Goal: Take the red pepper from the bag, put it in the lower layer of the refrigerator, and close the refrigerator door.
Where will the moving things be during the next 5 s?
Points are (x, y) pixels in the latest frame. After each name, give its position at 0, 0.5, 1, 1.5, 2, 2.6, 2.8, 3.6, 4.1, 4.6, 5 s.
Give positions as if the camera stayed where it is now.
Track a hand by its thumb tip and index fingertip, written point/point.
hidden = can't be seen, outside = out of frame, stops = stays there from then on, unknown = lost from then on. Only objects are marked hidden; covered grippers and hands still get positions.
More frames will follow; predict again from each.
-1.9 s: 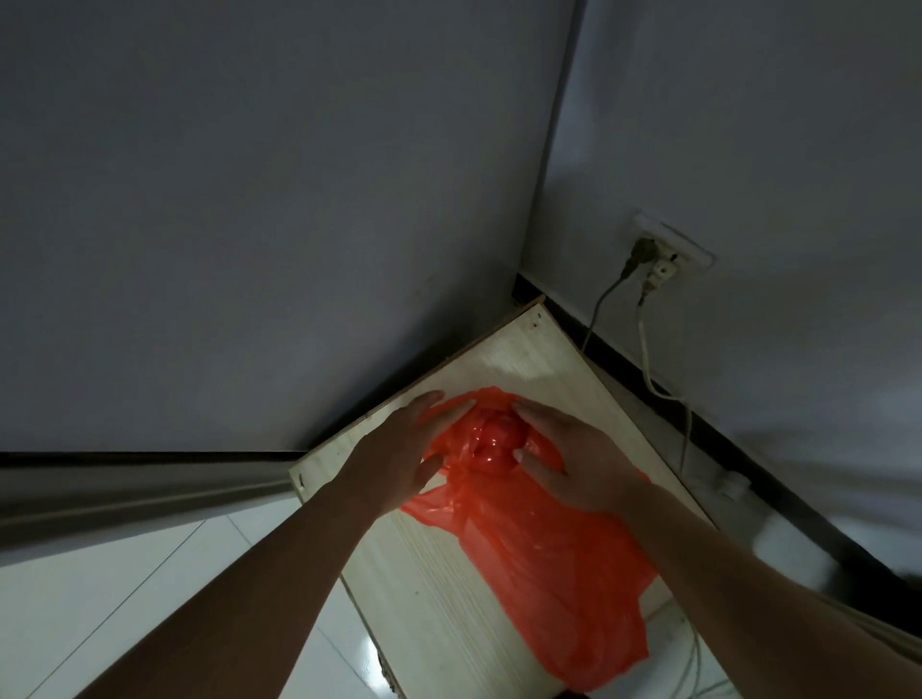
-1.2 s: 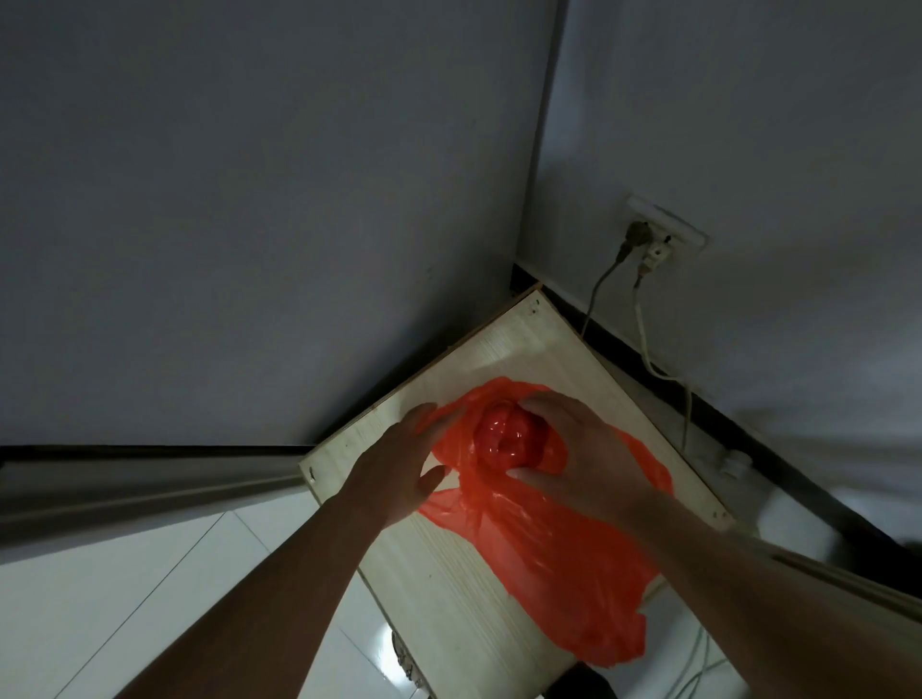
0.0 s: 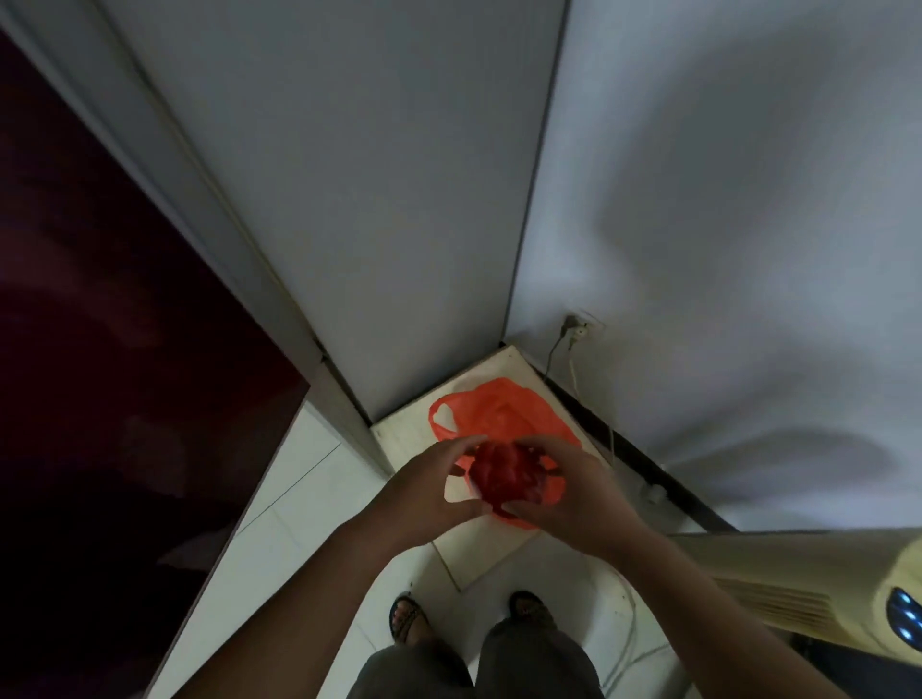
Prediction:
red bell pepper: (506, 474) (450, 577) outside hidden hidden outside outside outside (69, 131) (246, 201) (254, 207)
yellow potato: hidden hidden hidden hidden hidden hidden (230, 190) (230, 190) (230, 190) (208, 179) (196, 169)
left hand: (494, 507)/(489, 432) (464, 616)/(410, 547) outside unknown
right hand: (507, 507)/(514, 441) (490, 615)/(446, 516) outside unknown

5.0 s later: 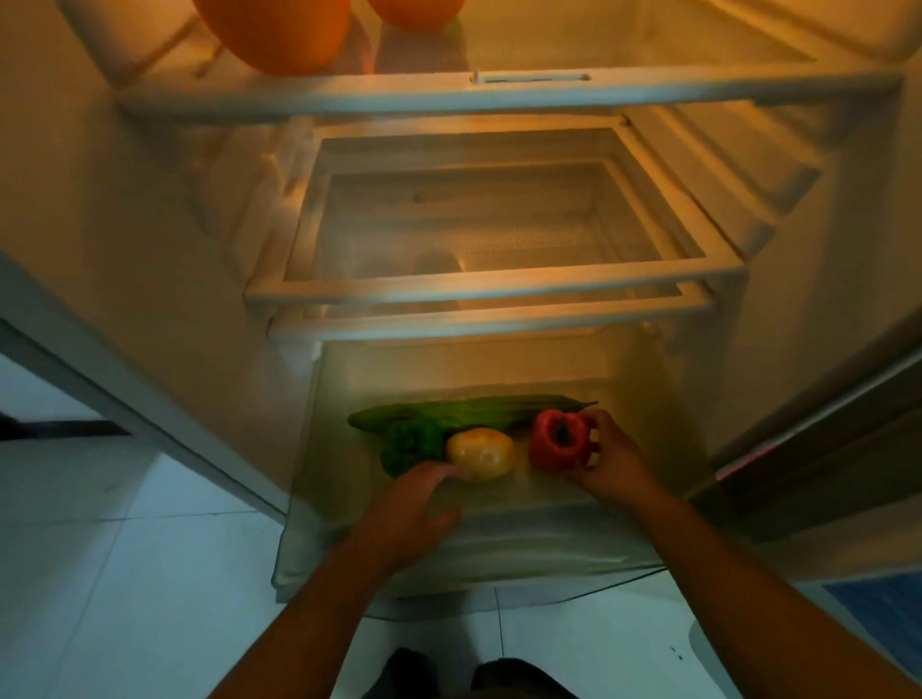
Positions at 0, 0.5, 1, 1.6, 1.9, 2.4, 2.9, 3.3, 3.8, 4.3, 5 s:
red bell pepper: (559, 440) (549, 440) (555, 445) (533, 341) stops
translucent crisper drawer: (493, 461) (493, 461) (493, 461) (493, 461) (498, 447) (497, 426) (494, 392) (496, 396) (497, 381) (491, 361) (468, 370)
left hand: (465, 507)/(468, 469) (455, 498)/(460, 464) (450, 510)/(455, 480) (471, 546)/(477, 520) (460, 579)/(472, 544) (456, 530)/(467, 507) (450, 464)/(460, 449) (408, 541)/(435, 471) (421, 522)/(431, 431) (432, 481)/(428, 389) (427, 430)/(432, 367)
right hand: (552, 467)/(570, 424) (550, 463)/(559, 410) (557, 474)/(571, 406) (556, 535)/(548, 490) (555, 579)/(544, 540) (547, 526)/(545, 514) (539, 472)/(536, 448) (551, 522)/(555, 462) (536, 522)/(549, 429) (508, 475)/(535, 384) (527, 427)/(541, 365)

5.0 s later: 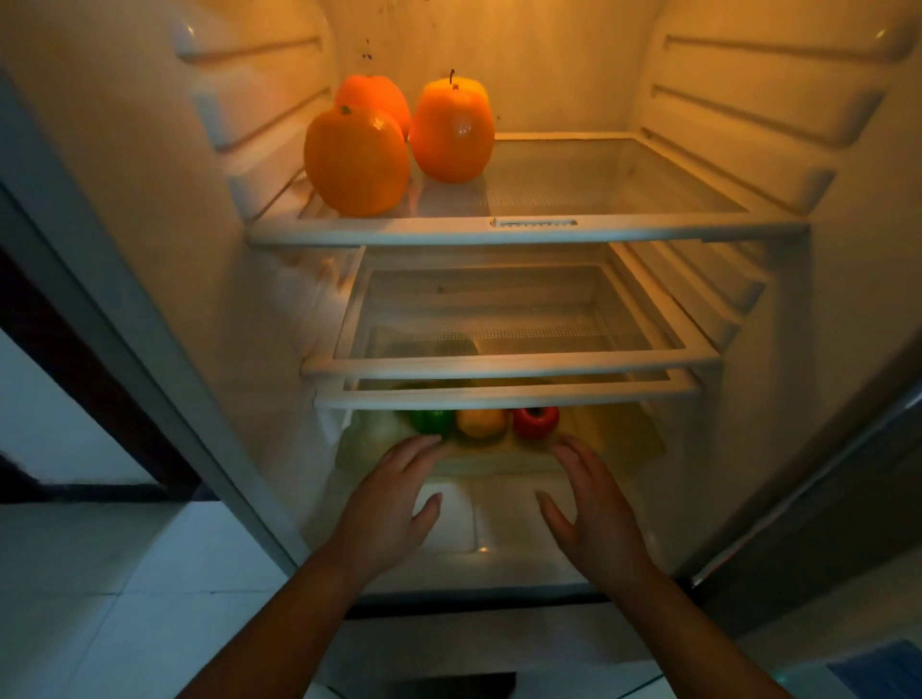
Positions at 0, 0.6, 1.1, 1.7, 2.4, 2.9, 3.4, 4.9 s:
dark red refrigerator door: (872, 663) (872, 663) (872, 663) (872, 663) outside outside (855, 651) (536, 282)
left hand: (446, 492)/(453, 435) (534, 625)/(544, 570) outside unknown
right hand: (536, 493)/(548, 437) (655, 665)/(667, 608) outside unknown

